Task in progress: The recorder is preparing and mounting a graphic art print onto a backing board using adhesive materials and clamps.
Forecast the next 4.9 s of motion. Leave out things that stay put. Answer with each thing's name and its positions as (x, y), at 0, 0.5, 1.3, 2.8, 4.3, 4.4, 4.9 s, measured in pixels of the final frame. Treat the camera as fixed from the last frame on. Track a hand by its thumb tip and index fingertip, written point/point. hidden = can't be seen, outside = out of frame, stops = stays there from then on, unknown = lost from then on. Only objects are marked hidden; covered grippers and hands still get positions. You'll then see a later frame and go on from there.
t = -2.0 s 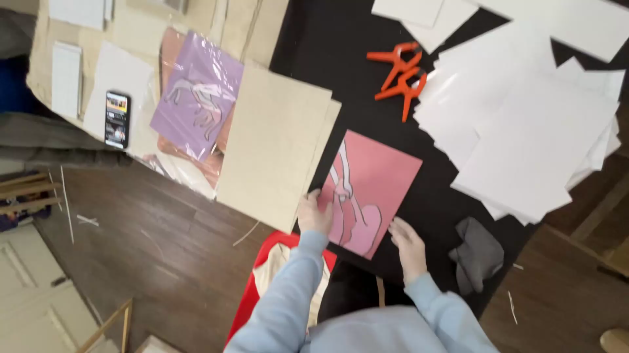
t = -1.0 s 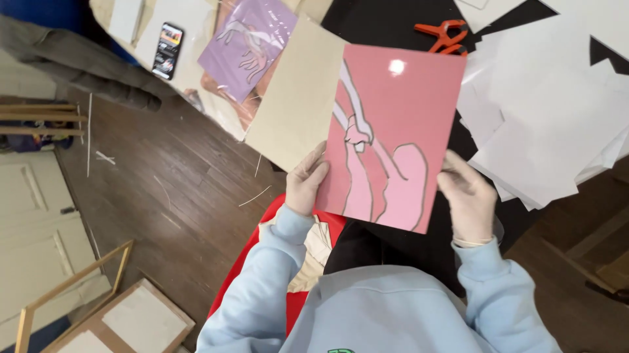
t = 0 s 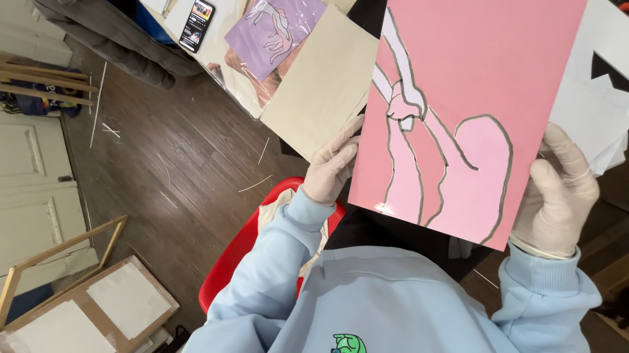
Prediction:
pink art print on board: (460, 113) (471, 109) (454, 118) (390, 167) (410, 182) (407, 176) (364, 175)
left hand: (352, 145)/(362, 119) (350, 158)/(358, 129) (343, 163)/(353, 136) (457, 288)/(404, 212) (450, 247)/(427, 211) (458, 259)/(431, 223) (441, 285)/(410, 246)
right hand: (532, 158)/(543, 131) (525, 188)/(539, 160) (511, 201)/(531, 177) (434, 221)/(393, 170) (455, 203)/(441, 181) (451, 198)/(434, 173) (427, 191)/(398, 169)

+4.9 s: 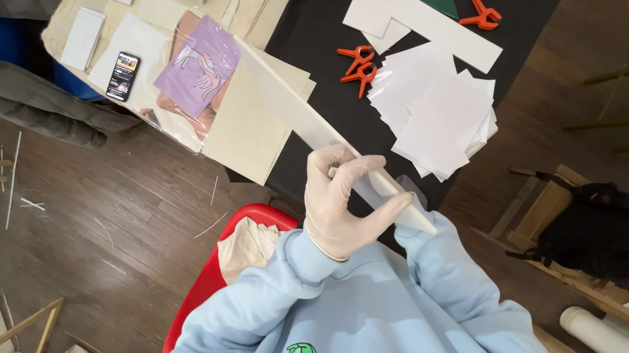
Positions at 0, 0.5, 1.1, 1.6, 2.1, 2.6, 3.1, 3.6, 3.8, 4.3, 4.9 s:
pink art print on board: (326, 137) (338, 130) outside outside outside outside outside stops
left hand: (404, 194)/(375, 159) (298, 170)/(294, 142) outside outside outside outside outside outside outside (173, 11)/(169, 23) (169, 19)/(174, 27)
right hand: (377, 152)/(350, 142) (380, 154)/(377, 130) outside outside outside outside outside outside outside (296, 26)/(302, 11) (314, 83)/(318, 78)

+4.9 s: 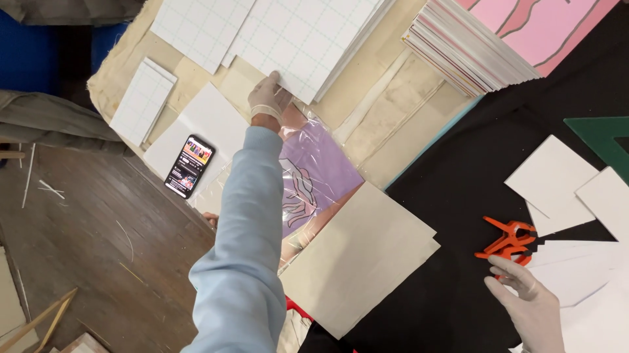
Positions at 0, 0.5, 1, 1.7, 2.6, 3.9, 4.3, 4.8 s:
white grid-lined adhesive board: (305, 37) (269, 40) (409, 247) (427, 290) (444, 290) (437, 291) stops
left hand: (275, 73)/(276, 76) (240, 89)/(236, 84) (371, 316)/(370, 302) (386, 334)/(390, 321) (382, 325)/(403, 317) (383, 329)/(406, 320) (385, 329)/(406, 318) (389, 329)/(409, 317)
right hand: (488, 282)/(492, 264) (494, 292)/(495, 272) outside/(501, 324) (449, 351)/(467, 335) outside/(432, 346) (405, 350)/(422, 338) (409, 351)/(423, 341) outside

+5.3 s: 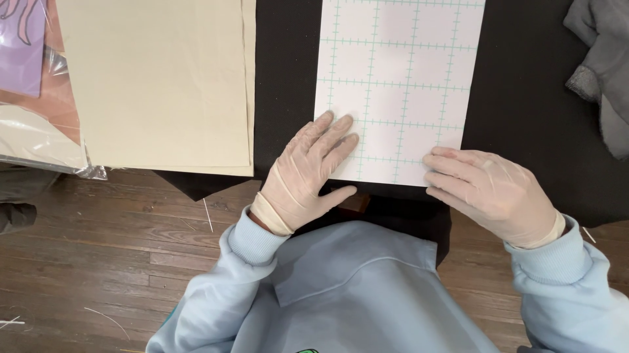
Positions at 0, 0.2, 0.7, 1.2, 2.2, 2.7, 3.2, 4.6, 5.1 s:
left hand: (351, 190)/(355, 136) (341, 192)/(353, 136) (340, 192)/(348, 132) (352, 189)/(346, 134) (388, 239)/(394, 206) (390, 226)/(384, 175) (392, 221)/(385, 168) (388, 223)/(380, 163) (388, 219)/(382, 162)
right hand: (433, 188)/(434, 175) (436, 185)/(432, 173) (433, 181)/(435, 171) (435, 174)/(440, 170) (435, 172)/(441, 165) (434, 173)/(442, 167) (418, 217)/(420, 191) (388, 226)/(408, 172) (387, 226)/(409, 170)

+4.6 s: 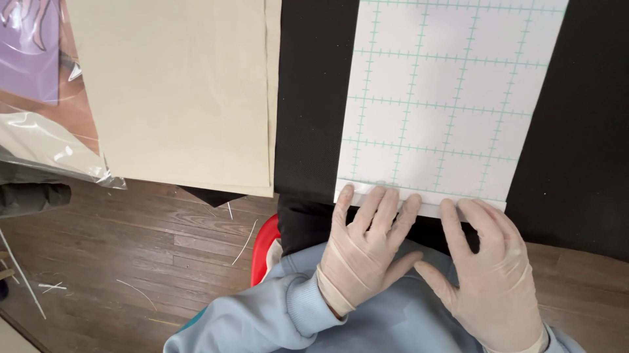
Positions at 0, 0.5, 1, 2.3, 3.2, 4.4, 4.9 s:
white grid-lined adhesive board: (444, 103) (442, 107) (437, 105) (432, 106) (438, 107) (432, 111) (438, 113)
right hand: (417, 263)/(445, 207) (416, 263)/(446, 205) (413, 265)/(445, 204) (417, 267)/(448, 206) (419, 266)/(450, 208) (476, 262)/(500, 214) (458, 242)/(455, 214)

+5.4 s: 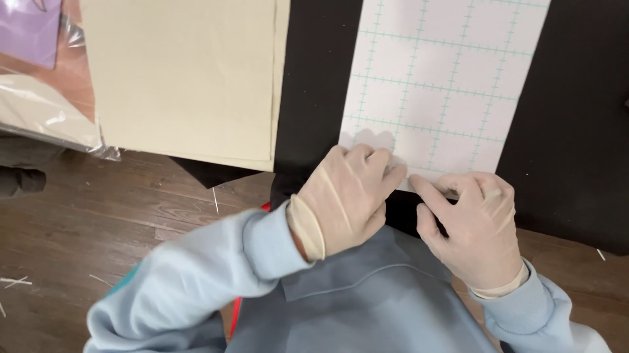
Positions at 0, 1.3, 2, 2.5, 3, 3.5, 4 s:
white grid-lined adhesive board: (440, 86) (439, 91) (425, 52) (445, 48) (428, 60) (404, 67) (392, 86)
left hand: (382, 202)/(398, 164) (338, 196)/(407, 160) (421, 255)/(414, 192) (382, 213)/(370, 154) outside outside outside
right hand: (426, 206)/(415, 183) (357, 210)/(370, 222) outside outside (469, 170)/(458, 163) (415, 203)/(402, 198) outside

